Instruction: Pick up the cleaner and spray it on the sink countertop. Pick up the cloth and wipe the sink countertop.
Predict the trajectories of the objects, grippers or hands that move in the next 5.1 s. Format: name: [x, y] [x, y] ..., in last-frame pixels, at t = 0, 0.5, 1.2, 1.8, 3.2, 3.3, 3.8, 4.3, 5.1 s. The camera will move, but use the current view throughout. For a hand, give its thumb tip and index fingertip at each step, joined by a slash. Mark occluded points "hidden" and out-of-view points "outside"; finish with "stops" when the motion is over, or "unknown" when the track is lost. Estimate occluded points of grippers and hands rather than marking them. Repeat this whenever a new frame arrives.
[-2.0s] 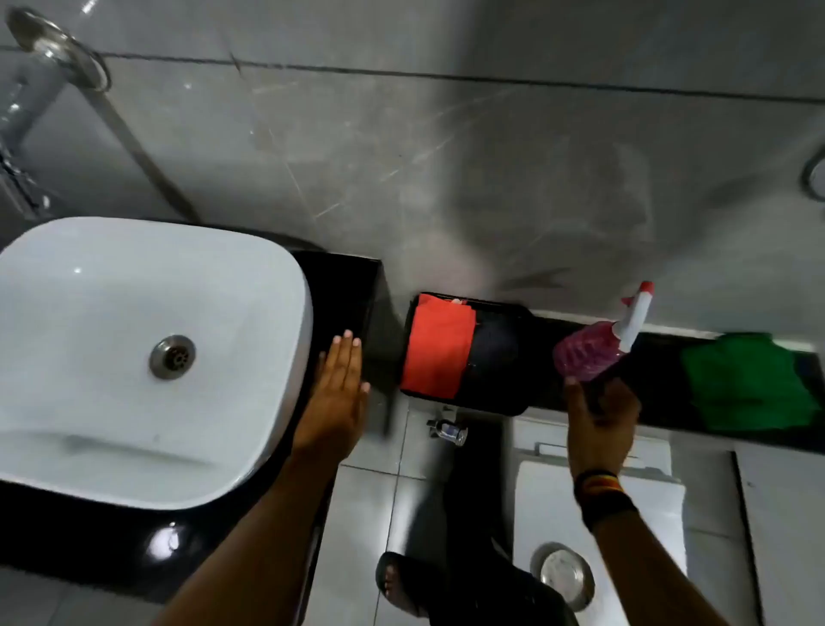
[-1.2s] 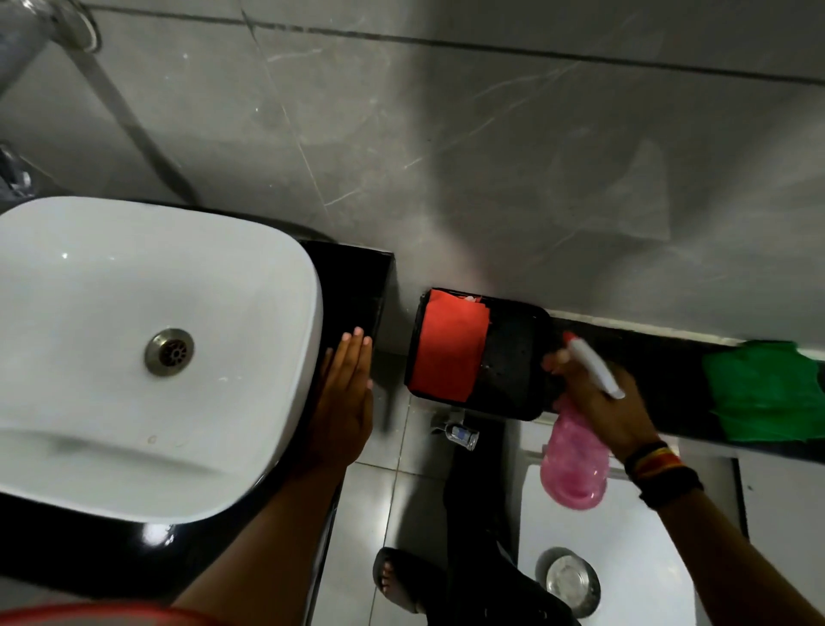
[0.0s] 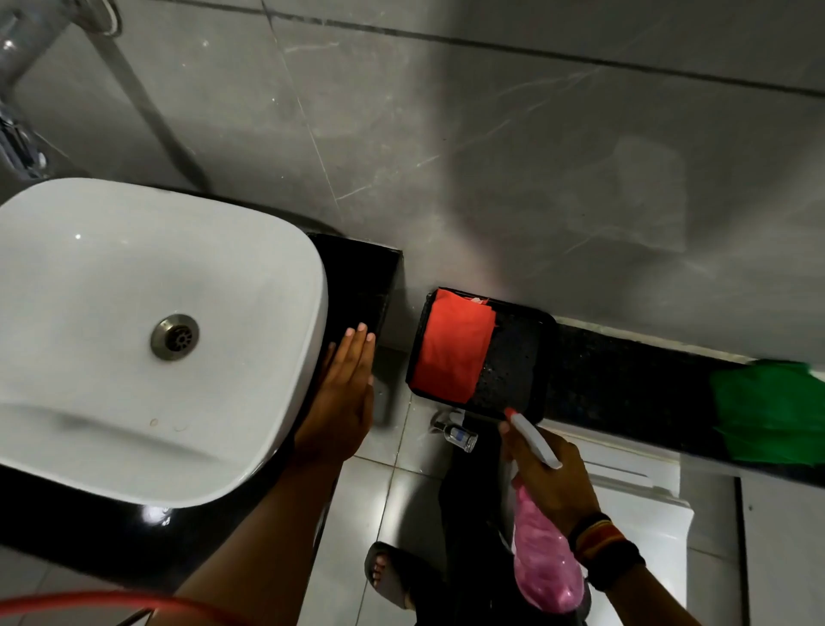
pink spray bottle: [544, 536] [562, 518] [556, 519] [614, 383] [636, 378] stops
red cloth: [452, 346] [452, 346] [452, 346] [452, 346] [449, 344] [449, 345] [455, 328] [370, 248] [375, 329]
left hand: [368, 377]/[369, 337] [368, 376]/[369, 337] [367, 377]/[369, 336] [367, 379]/[369, 337] [367, 376]/[369, 335] [367, 377]/[369, 336] [366, 375]/[368, 334] [367, 376]/[367, 335] [333, 466]/[324, 420]
right hand: [505, 426]/[497, 435] [526, 417]/[525, 440] [521, 414]/[515, 429] [641, 330]/[635, 328] [452, 338]/[470, 342] [451, 342]/[469, 347] [447, 318]/[454, 322] [360, 293]/[349, 263] [339, 360]/[331, 328]

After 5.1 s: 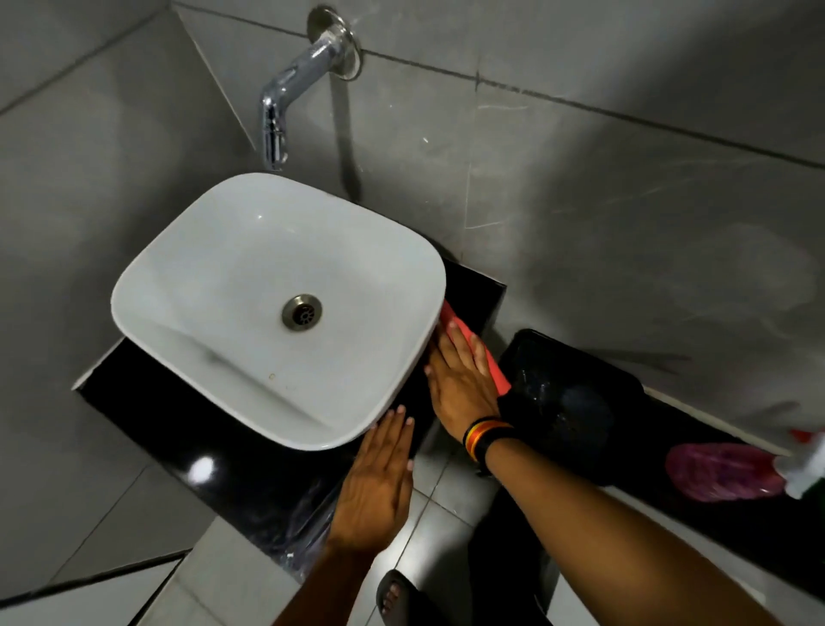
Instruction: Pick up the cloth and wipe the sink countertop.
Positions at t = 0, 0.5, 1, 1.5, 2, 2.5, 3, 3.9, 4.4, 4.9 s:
red cloth: [472, 348] [361, 506] [318, 523] [264, 536] [249, 505] [134, 396] [106, 395] [296, 554] [354, 499] [454, 333]
left hand: [407, 461]/[408, 417] [331, 549]/[327, 498] [280, 568]/[276, 514] [256, 524]/[261, 471] [280, 503]/[298, 455] [153, 395]/[163, 361] [129, 394]/[112, 373] [311, 528]/[304, 478] [324, 515]/[325, 465] [370, 497]/[377, 450]
right hand: [432, 367]/[430, 338] [342, 538]/[337, 479] [312, 522]/[325, 464] [294, 505]/[326, 461] [309, 494]/[353, 458] [310, 488]/[359, 459] [310, 492]/[355, 456] [316, 524]/[348, 472] [355, 493]/[364, 444] [438, 337]/[457, 298]

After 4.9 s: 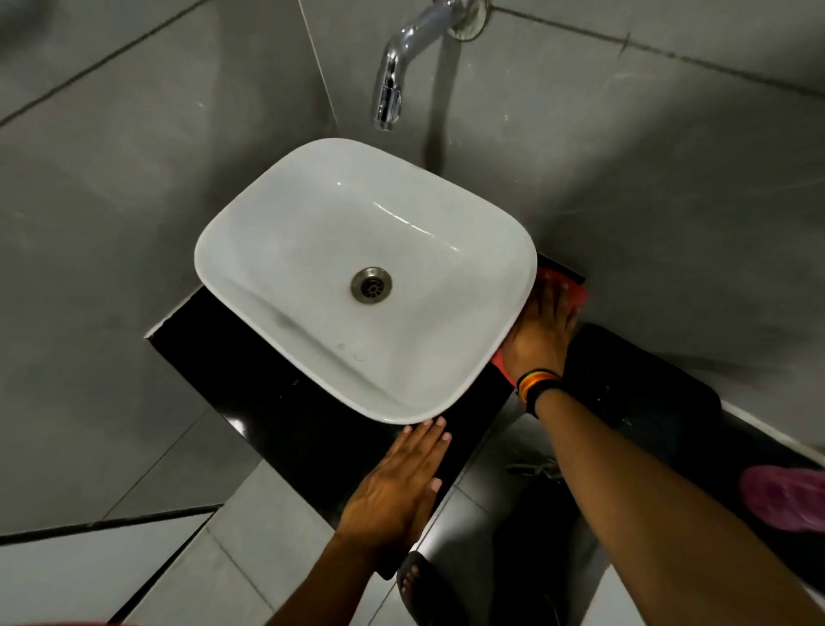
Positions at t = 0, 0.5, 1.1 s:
red cloth: [541, 320] [567, 323] [594, 383]
right hand: [511, 324]/[533, 286] [562, 322]/[578, 299] [568, 372]/[604, 353]

